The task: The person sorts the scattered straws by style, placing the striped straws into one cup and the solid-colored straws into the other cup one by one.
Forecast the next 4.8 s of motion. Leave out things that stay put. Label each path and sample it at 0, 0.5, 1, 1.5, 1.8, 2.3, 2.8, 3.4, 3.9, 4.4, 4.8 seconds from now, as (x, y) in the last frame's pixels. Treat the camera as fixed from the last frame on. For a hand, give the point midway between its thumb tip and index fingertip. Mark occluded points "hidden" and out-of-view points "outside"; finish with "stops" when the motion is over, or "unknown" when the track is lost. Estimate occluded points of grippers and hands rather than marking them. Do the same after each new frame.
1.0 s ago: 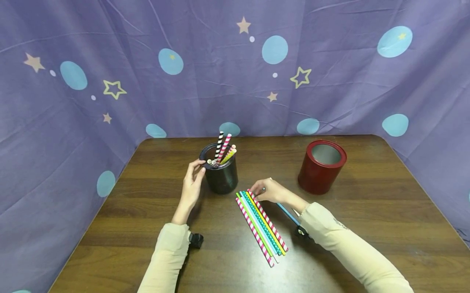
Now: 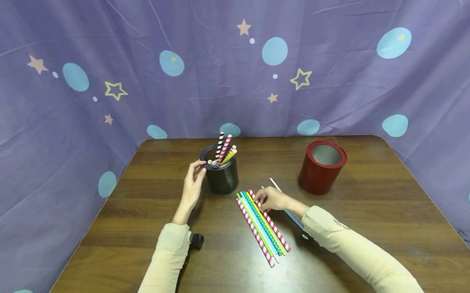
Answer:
red and white striped straw: (269, 221) (270, 221) (271, 220) (270, 218) (270, 215) (268, 210) (267, 206) (264, 199) (261, 194) (257, 186) (254, 175)
right hand: (252, 206) (252, 207) (254, 205) (255, 201) (254, 198) (253, 193) (252, 188) (252, 180) (251, 175) (250, 169) (249, 164)

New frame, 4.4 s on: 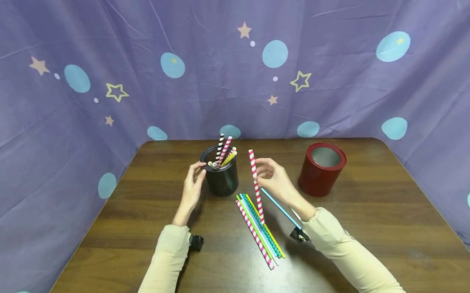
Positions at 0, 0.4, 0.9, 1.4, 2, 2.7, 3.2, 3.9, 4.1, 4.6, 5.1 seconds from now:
red and white striped straw: (257, 187) (254, 176) (250, 166) (254, 154) (249, 149) (238, 152) (233, 155) (230, 157) stops
right hand: (250, 171) (250, 165) (251, 156) (257, 148) (253, 143) (242, 145) (237, 147) (231, 151) (231, 152) (239, 161) (242, 176)

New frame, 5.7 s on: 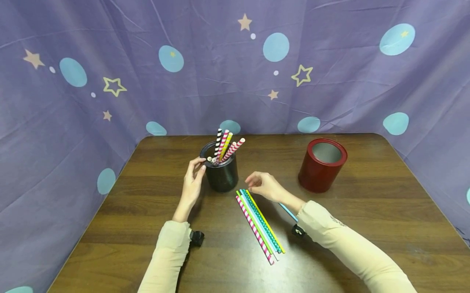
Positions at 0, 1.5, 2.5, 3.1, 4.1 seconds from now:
green polka-dot straw: (262, 221) (262, 221) (265, 218) (266, 217) (263, 204)
right hand: (243, 186) (246, 204) (246, 206) (248, 205) (249, 189)

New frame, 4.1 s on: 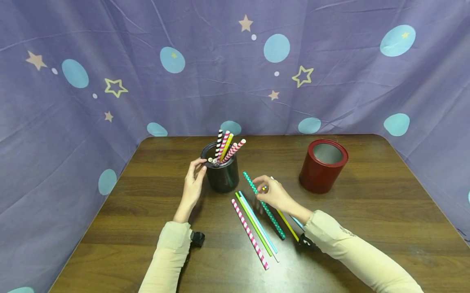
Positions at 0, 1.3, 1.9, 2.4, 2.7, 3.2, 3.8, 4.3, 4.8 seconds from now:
green polka-dot straw: (264, 205) (263, 179) (262, 158) (258, 146) (254, 142) (242, 147) (235, 152) (232, 153) (231, 155)
right hand: (250, 189) (257, 166) (262, 148) (261, 140) (257, 137) (246, 141) (238, 146) (233, 149) (232, 152)

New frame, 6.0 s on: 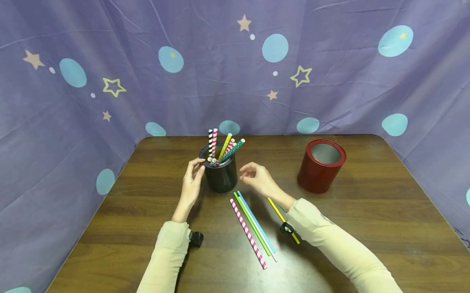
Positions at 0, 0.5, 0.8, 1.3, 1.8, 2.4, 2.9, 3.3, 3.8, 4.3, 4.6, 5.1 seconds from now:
pink and white striped straw: (248, 234) (248, 234) (248, 234) (248, 234) (248, 234) (248, 234) (249, 231) (248, 231) (248, 231) (250, 227) (249, 225) (249, 218)
right hand: (237, 175) (235, 187) (234, 195) (232, 203) (231, 209) (230, 213) (228, 215) (228, 215) (228, 214) (230, 211) (230, 207) (231, 200)

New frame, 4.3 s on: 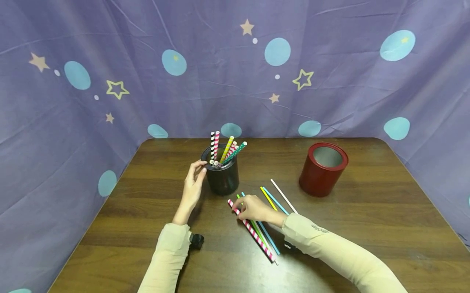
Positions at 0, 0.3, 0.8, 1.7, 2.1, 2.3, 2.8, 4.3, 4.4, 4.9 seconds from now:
pink and white striped straw: (251, 230) (251, 228) (251, 221) (251, 209) (251, 202) (251, 198) (249, 177) (250, 142) (248, 143) (239, 149)
right hand: (231, 213) (231, 210) (233, 203) (236, 190) (238, 183) (239, 179) (246, 161) (254, 133) (252, 134) (244, 138)

